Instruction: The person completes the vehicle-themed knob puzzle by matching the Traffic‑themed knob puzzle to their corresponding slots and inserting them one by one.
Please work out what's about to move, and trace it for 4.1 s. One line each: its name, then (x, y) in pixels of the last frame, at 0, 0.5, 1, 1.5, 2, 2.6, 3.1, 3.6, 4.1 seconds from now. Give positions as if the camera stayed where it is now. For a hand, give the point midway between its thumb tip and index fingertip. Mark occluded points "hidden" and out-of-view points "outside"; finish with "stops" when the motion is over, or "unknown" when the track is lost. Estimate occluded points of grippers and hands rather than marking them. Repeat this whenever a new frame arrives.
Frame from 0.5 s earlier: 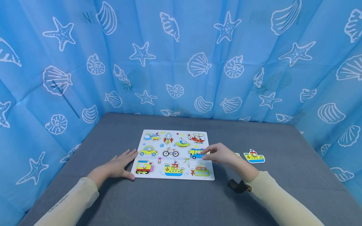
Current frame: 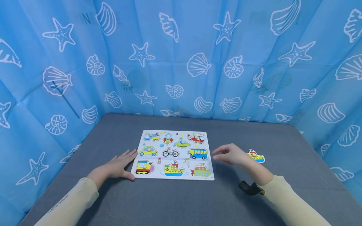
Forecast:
yellow and blue ship puzzle piece: (255, 157) (255, 157) (255, 157) (255, 157) (255, 157) (254, 158) (255, 157) (251, 156) (237, 158)
right hand: (216, 156) (226, 157) (235, 156) (244, 153) (253, 153) (256, 155) (258, 155) (253, 154) (241, 155)

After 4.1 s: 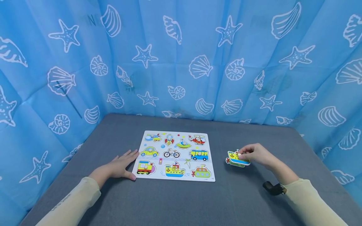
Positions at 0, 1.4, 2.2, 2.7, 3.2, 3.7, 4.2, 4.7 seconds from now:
yellow and blue ship puzzle piece: (239, 159) (217, 162) (203, 167) (196, 168) (187, 170) (181, 172) (175, 170) (174, 170)
right hand: (242, 156) (219, 160) (205, 164) (198, 167) (190, 169) (183, 170) (179, 170) (177, 170)

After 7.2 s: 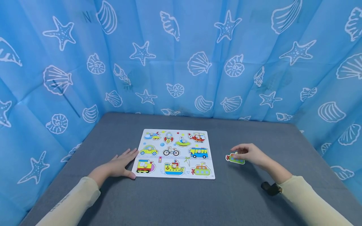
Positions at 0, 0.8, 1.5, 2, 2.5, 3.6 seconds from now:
green submarine puzzle piece: (236, 159) (236, 159) (236, 160) (232, 161) (226, 161) hidden
right hand: (235, 154) (239, 157) (239, 159) (235, 159) (228, 160) unknown

